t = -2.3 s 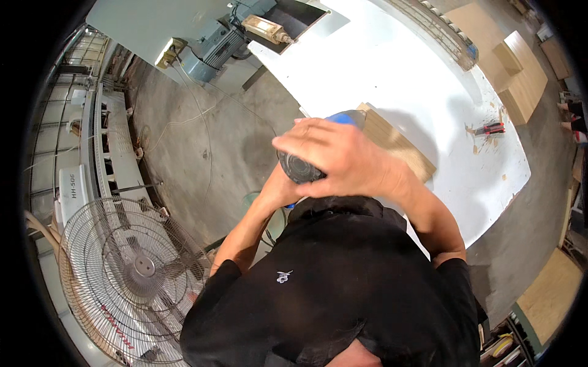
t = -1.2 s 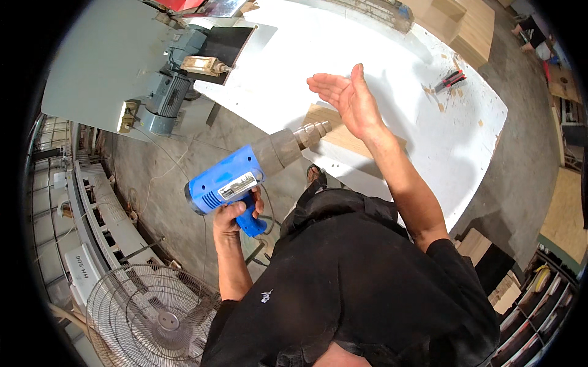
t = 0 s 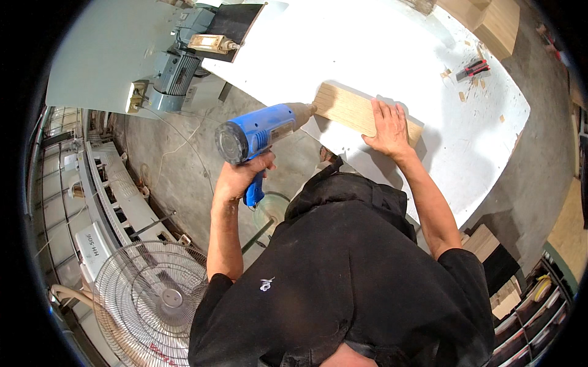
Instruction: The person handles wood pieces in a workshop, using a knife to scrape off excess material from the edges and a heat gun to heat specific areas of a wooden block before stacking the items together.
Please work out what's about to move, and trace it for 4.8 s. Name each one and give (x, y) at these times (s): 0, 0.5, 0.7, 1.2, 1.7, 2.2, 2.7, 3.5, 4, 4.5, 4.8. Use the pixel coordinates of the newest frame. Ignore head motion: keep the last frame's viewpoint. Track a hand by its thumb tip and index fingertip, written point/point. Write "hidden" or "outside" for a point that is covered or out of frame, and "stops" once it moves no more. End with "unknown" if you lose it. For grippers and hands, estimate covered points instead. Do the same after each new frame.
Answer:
blue heat gun: (261, 132) (260, 132) (262, 132) (262, 133) (257, 137) (274, 136) (281, 137) (254, 149) (269, 130) (262, 127) (262, 132)
left hand: (271, 158)/(269, 149) (273, 156)/(269, 150) (275, 156)/(272, 149) (276, 158)/(273, 151) (282, 154)/(277, 140) (289, 156)/(289, 144) (295, 158)/(295, 145) (281, 162)/(279, 145) (265, 166)/(263, 151) (267, 167)/(258, 147) (261, 169)/(258, 158)

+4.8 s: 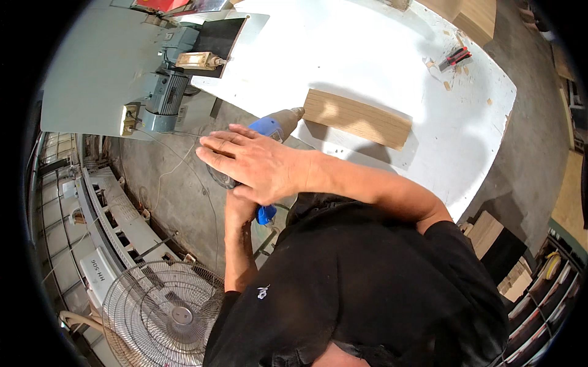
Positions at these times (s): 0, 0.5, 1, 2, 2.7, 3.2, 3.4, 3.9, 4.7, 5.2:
blue heat gun: (254, 142) (237, 148) (221, 174) (239, 173) (238, 153) (249, 140) (251, 137) (260, 134) (269, 120) (261, 103)
left hand: (258, 179)/(254, 169) (240, 186)/(243, 174) (220, 201)/(237, 182) (251, 175)/(253, 159) (237, 190)/(253, 162) (264, 164)/(261, 157) (268, 162)/(265, 157) (280, 157)/(276, 152) (288, 144)/(283, 141) (280, 127)/(276, 127)
right hand: (235, 193)/(204, 151) (222, 214)/(201, 196) (257, 190)/(251, 164) (251, 190)/(239, 153) (266, 159)/(265, 140) (351, 140)/(366, 99) (354, 136)/(365, 99) stops

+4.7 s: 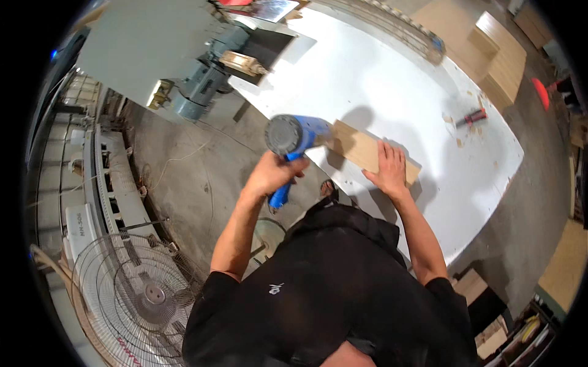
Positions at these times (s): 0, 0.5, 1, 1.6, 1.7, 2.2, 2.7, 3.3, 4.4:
blue heat gun: (297, 137) (295, 119) (304, 119) (298, 121) (298, 122) (303, 125) (315, 128) (318, 133) (309, 130)
left hand: (308, 163)/(303, 159) (306, 146)/(301, 145) (314, 147)/(309, 145) (310, 147)/(306, 146) (310, 149)/(307, 147) (316, 154)/(311, 148) (319, 159)/(318, 154) (319, 165)/(319, 158) (320, 160)/(314, 150)
right hand: (367, 172)/(382, 142) (366, 172)/(381, 141) (364, 172)/(380, 142) (365, 173)/(381, 142) (365, 173)/(380, 142) (361, 170)/(384, 137) (316, 164)/(344, 104) (310, 155)/(318, 109) (353, 135)/(371, 102)

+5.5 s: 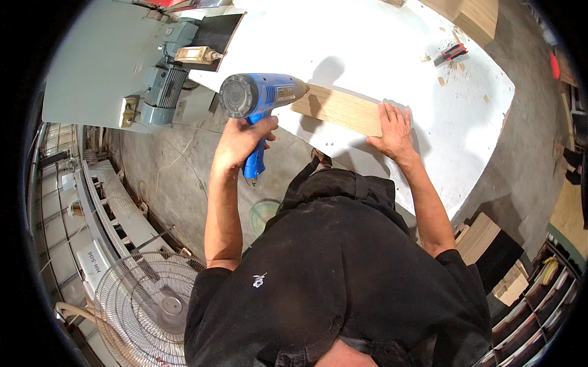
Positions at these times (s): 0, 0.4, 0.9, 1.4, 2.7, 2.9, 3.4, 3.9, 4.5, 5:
blue heat gun: (259, 95) (250, 94) (245, 93) (248, 97) (247, 102) (253, 104) (251, 111) (253, 122) (246, 113) (248, 114)
left hand: (278, 121)/(272, 116) (267, 115)/(265, 117) (256, 112)/(257, 113) (254, 116)/(256, 114) (247, 124)/(252, 119) (260, 130)/(262, 123) (281, 140)/(278, 128) (275, 148)/(275, 125) (263, 138)/(260, 134) (253, 144)/(257, 136)
right hand: (370, 140)/(383, 104) (371, 140)/(384, 105) (370, 140)/(384, 105) (370, 140)/(384, 105) (363, 134)/(379, 99) (306, 129)/(314, 78) (247, 141)/(226, 104) (256, 144)/(227, 110) (350, 116)/(361, 95) (341, 68)/(327, 75)

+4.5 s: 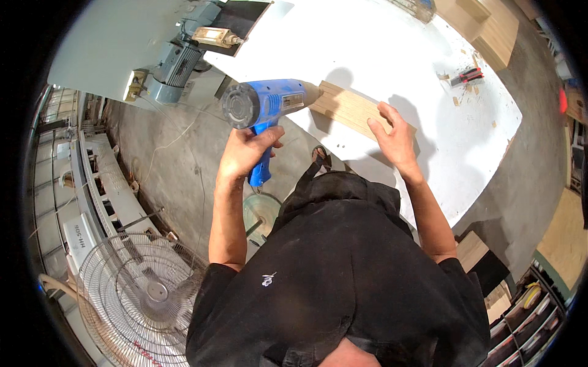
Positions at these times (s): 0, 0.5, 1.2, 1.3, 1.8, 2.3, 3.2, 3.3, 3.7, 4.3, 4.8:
blue heat gun: (266, 103) (270, 104) (265, 107) (262, 106) (264, 114) (281, 121) (297, 119) (289, 117) (360, 132) (388, 119) (352, 96)
left hand: (282, 131)/(277, 126) (272, 136)/(275, 128) (272, 141)/(274, 130) (272, 137)/(273, 128) (271, 145)/(270, 137) (293, 153)/(290, 140) (306, 155)/(300, 140) (299, 153)/(292, 140) (359, 167)/(353, 154) (386, 155)/(382, 139) (353, 131)/(349, 120)
right hand: (367, 123)/(380, 103) (363, 73)/(347, 77) (384, 88)/(380, 84) (385, 96)/(387, 91) (391, 152)/(419, 124) (397, 158)/(419, 127) (397, 161)/(421, 135) (401, 167)/(428, 144) (413, 176)/(437, 161) stops

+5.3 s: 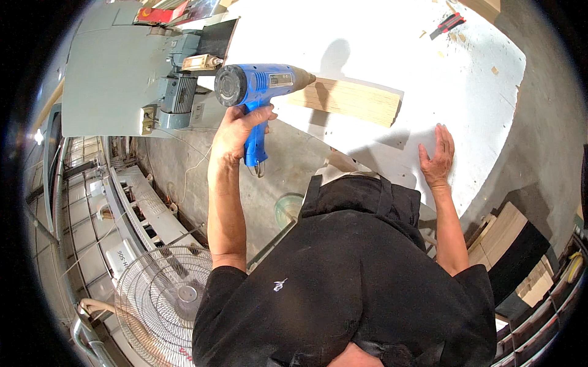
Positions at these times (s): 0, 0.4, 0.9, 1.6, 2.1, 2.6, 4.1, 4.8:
blue heat gun: (258, 84) (244, 85) (240, 87) (244, 83) (266, 82) (299, 76) (265, 88) (254, 98)
left hand: (270, 110)/(270, 104) (253, 109)/(255, 104) (250, 109)/(252, 104) (253, 107)/(254, 98) (273, 109)/(274, 99) (301, 108)/(303, 99) (272, 115)/(272, 107) (261, 126)/(263, 118)

